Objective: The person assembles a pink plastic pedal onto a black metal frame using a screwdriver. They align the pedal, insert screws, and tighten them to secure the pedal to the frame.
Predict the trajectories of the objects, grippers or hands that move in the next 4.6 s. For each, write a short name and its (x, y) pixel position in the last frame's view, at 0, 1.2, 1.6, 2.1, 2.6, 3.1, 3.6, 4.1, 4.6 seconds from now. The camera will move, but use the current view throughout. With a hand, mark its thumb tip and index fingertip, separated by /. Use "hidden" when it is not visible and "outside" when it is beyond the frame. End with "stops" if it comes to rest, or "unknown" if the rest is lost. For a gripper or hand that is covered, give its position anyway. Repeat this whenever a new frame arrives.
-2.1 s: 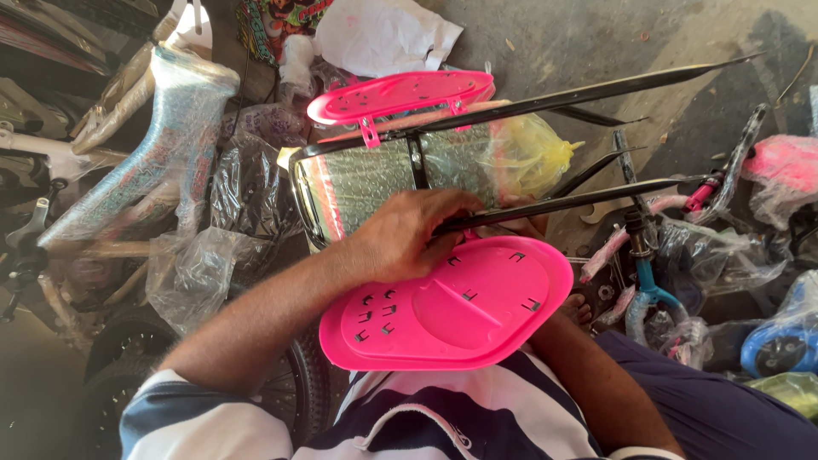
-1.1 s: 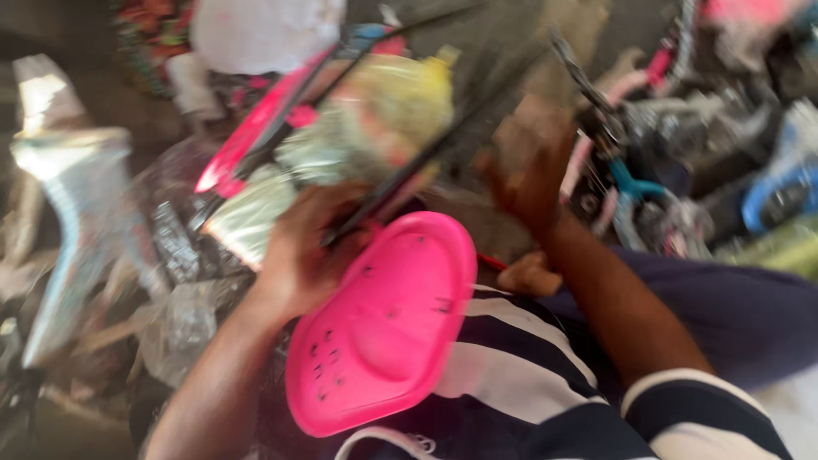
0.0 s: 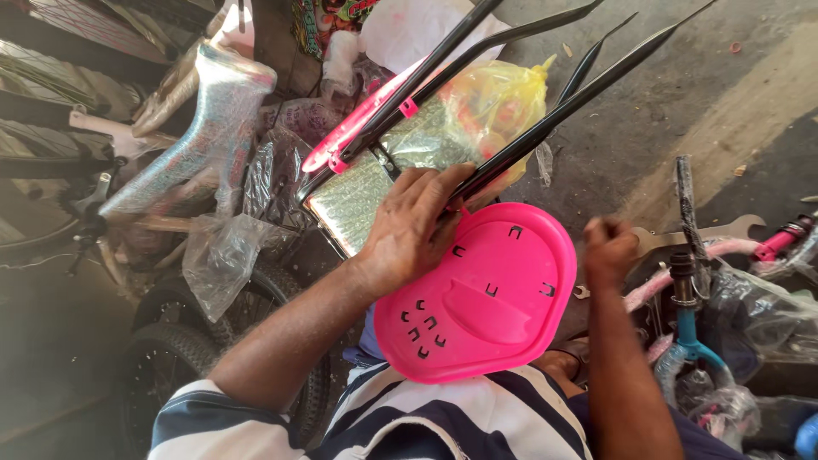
black metal carrier frame with wrapped seat: (415, 160) (391, 158) (398, 150) (402, 156) (402, 156) (404, 156) (401, 155) (404, 154) (420, 156)
pink plastic pedal guard with black face: (476, 291) (432, 284) (437, 284) (442, 287) stops
left hand: (456, 218)/(469, 163) (443, 216)/(453, 177) (446, 217)/(449, 187) (450, 220)/(455, 190) (450, 223)/(454, 189) (451, 218)/(455, 189) (450, 220)/(456, 189) (453, 223)/(461, 191) (439, 229)/(447, 178)
right hand: (594, 217)/(597, 219) (455, 241)/(455, 228) (463, 230)/(463, 223) (462, 227)/(465, 222) (466, 228)/(468, 215) (455, 239)/(469, 212) (458, 234)/(487, 212) (461, 237)/(475, 211) (503, 237)/(513, 220)

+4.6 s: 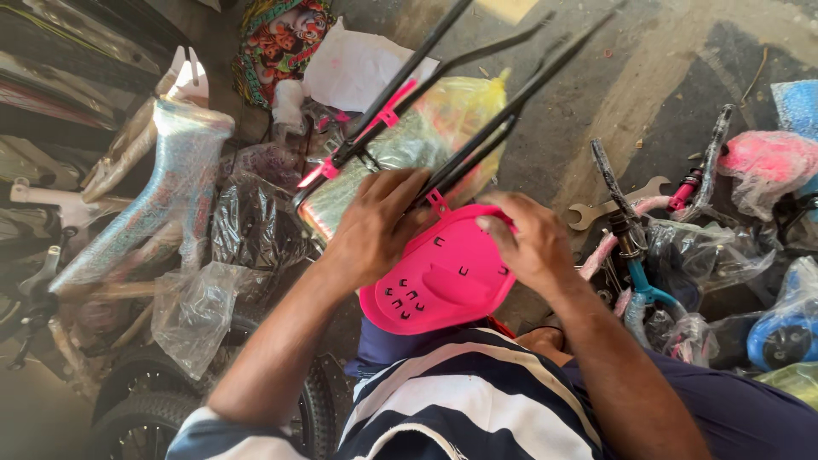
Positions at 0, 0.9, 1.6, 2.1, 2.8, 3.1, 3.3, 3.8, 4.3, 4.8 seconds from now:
black metal carrier frame with wrapped seat: (396, 153) (475, 201) (464, 208) (474, 188) (499, 227) (509, 236) (477, 222) (394, 207) stops
pink plastic pedal guard with black face: (441, 271) (423, 131) (431, 128) (383, 122) (439, 166) (517, 147) (482, 131) (488, 142) (480, 141) (484, 147)
red-handled screwdriver: (502, 328) (502, 328) (502, 328) (502, 328) (616, 343) (677, 351) (722, 357) (517, 271) (514, 274) (515, 281)
left hand: (425, 215)/(423, 168) (422, 235)/(408, 213) (432, 226)/(424, 217) (407, 219)/(401, 205) (449, 263)/(438, 242) (496, 251)/(486, 230) (467, 239)/(458, 220) (454, 242)/(447, 219) (452, 240)/(447, 218) (451, 243)/(446, 226)
right hand: (481, 213)/(485, 199) (605, 206)/(592, 189) (573, 280)/(580, 255) (802, 324)/(798, 325) (633, 275)/(635, 276) (706, 263)/(710, 254) (675, 356)/(687, 336) (517, 315)/(520, 294) (510, 319)/(510, 297) (514, 318)/(513, 292)

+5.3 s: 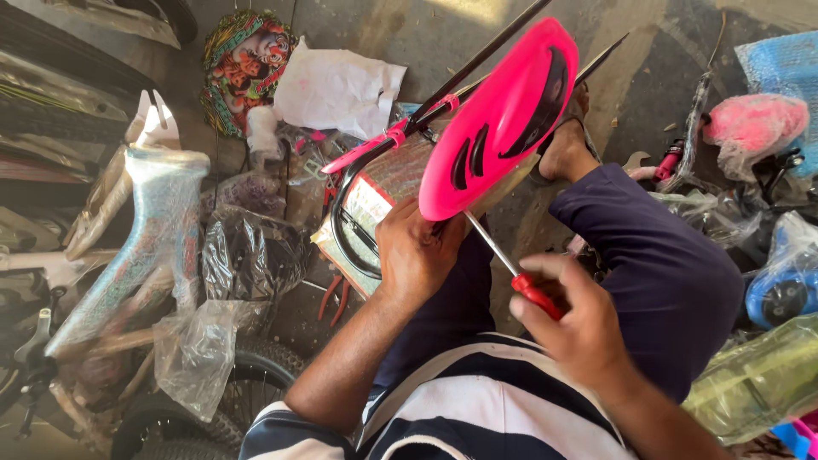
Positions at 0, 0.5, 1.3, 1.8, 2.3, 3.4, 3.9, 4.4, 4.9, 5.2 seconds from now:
black metal carrier frame with wrapped seat: (406, 172) (402, 173) (406, 172) (412, 169) (419, 165) (394, 175) (471, 240) (451, 243) (443, 236) (442, 232)
pink plastic pedal guard with black face: (498, 120) (493, 113) (496, 121) (503, 126) (514, 131) (484, 118) (437, 184) (418, 172) (412, 158) (410, 157)
red-handled screwdriver: (518, 276) (512, 272) (512, 277) (513, 272) (517, 287) (508, 277) (524, 189) (506, 187) (507, 180) (551, 158)
left hand: (463, 210)/(454, 200) (466, 209)/(458, 195) (466, 210)/(457, 199) (467, 213)/(461, 202) (468, 214)/(460, 204) (459, 212)/(448, 201) (418, 290)/(419, 262) (432, 178)/(437, 142) (429, 191)/(433, 158) (428, 196)/(431, 164)
right hand: (527, 290)/(532, 251) (516, 290)/(518, 262) (519, 294)/(516, 268) (526, 291)/(532, 252) (517, 298)/(509, 277) (522, 302)/(521, 264) (511, 210)/(515, 196) (493, 212)/(501, 201) (488, 206)/(499, 201) (519, 168)/(544, 139)

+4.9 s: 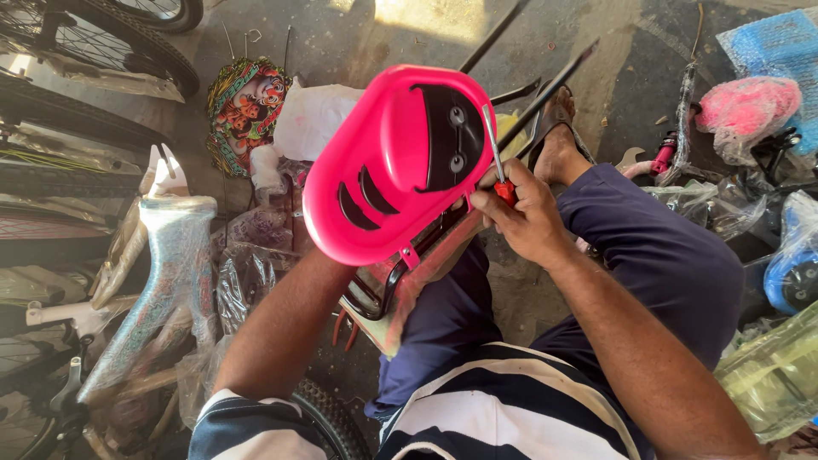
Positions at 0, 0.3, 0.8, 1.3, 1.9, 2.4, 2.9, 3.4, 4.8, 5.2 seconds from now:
pink plastic pedal guard with black face: (399, 164) (399, 164) (395, 173) (409, 171) (407, 176) (408, 171) (404, 190) (400, 201) (410, 200) (397, 194)
red-handled screwdriver: (501, 179) (537, 151) (483, 104) (518, 132) (511, 141) (511, 141) (500, 155) (482, 140) (507, 148) (532, 188)
left hand: (420, 193)/(421, 162) (421, 198)/(419, 168) (415, 201)/(412, 172) (409, 204)/(406, 175) (410, 199)/(407, 171) (411, 199)/(408, 171) (432, 200)/(432, 171) (451, 203)/(452, 176) (446, 203)/(442, 178) (452, 207)/(449, 181)
right hand: (473, 198)/(484, 192) (492, 156)/(511, 127) (463, 177)/(469, 66) (464, 193)/(511, 99) (464, 197)/(505, 101) (464, 196)/(506, 98) (458, 199)/(495, 108) (449, 196)/(471, 109) (465, 195)/(496, 109) (495, 187)/(522, 148)

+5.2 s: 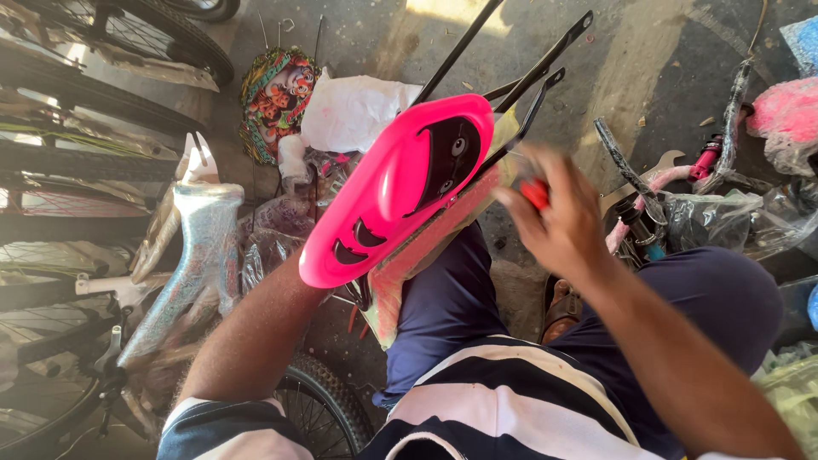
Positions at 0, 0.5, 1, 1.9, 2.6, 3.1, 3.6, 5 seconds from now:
black metal carrier frame with wrapped seat: (441, 220) (445, 217) (445, 220) (434, 175) (437, 163) (437, 166) (436, 156) (421, 166)
pink plastic pedal guard with black face: (397, 189) (402, 197) (403, 199) (411, 212) (415, 217) (412, 219) (421, 222) (442, 208)
red-handled screwdriver: (532, 189) (507, 254) (506, 251) (516, 261) (524, 260) (518, 266) (522, 260) (527, 257)
left hand: (453, 205)/(451, 179) (464, 210)/(462, 185) (466, 211)/(464, 186) (471, 213)/(469, 190) (448, 223)/(445, 200) (468, 221)/(462, 197) (461, 225)/(456, 203) (463, 215)/(464, 187)
right hand: (494, 187)/(523, 148) (514, 273)/(514, 241) (513, 275)/(511, 247) (527, 266)/(518, 250) (530, 280)/(538, 256) (524, 275)/(518, 265) (529, 274)/(530, 254) (547, 267)/(553, 246)

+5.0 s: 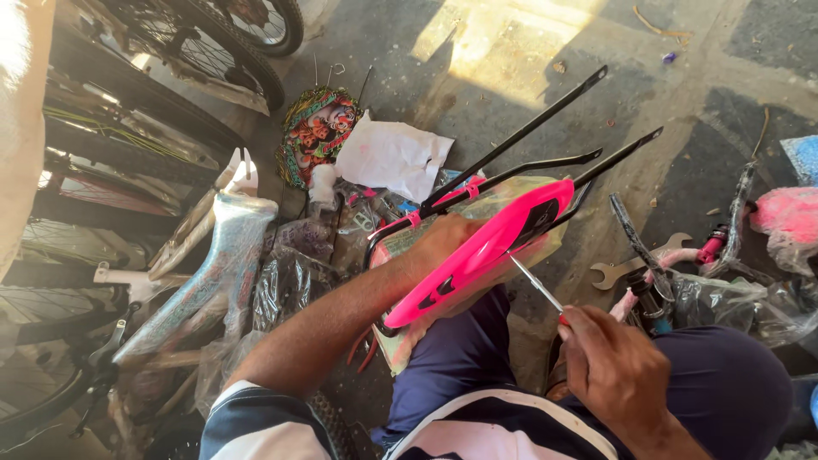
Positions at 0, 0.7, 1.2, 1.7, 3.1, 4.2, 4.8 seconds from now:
black metal carrier frame with wrapped seat: (467, 211) (465, 212) (486, 213) (482, 212) (486, 214) (497, 257) (480, 210)
pink plastic pedal guard with black face: (481, 252) (479, 257) (463, 253) (456, 252) (464, 263) (442, 245) (463, 255)
left hand: (500, 261)/(503, 236) (501, 262)/(502, 240) (504, 267)/(507, 244) (499, 267)/(500, 245) (496, 265)/(491, 244) (486, 257)/(486, 228) (486, 265)/(485, 242)
right hand: (576, 320)/(582, 301) (557, 333)/(555, 315) (564, 325)/(569, 311) (558, 323)/(556, 309) (551, 337)/(561, 312) (548, 326)/(552, 295) (560, 328)/(572, 310)

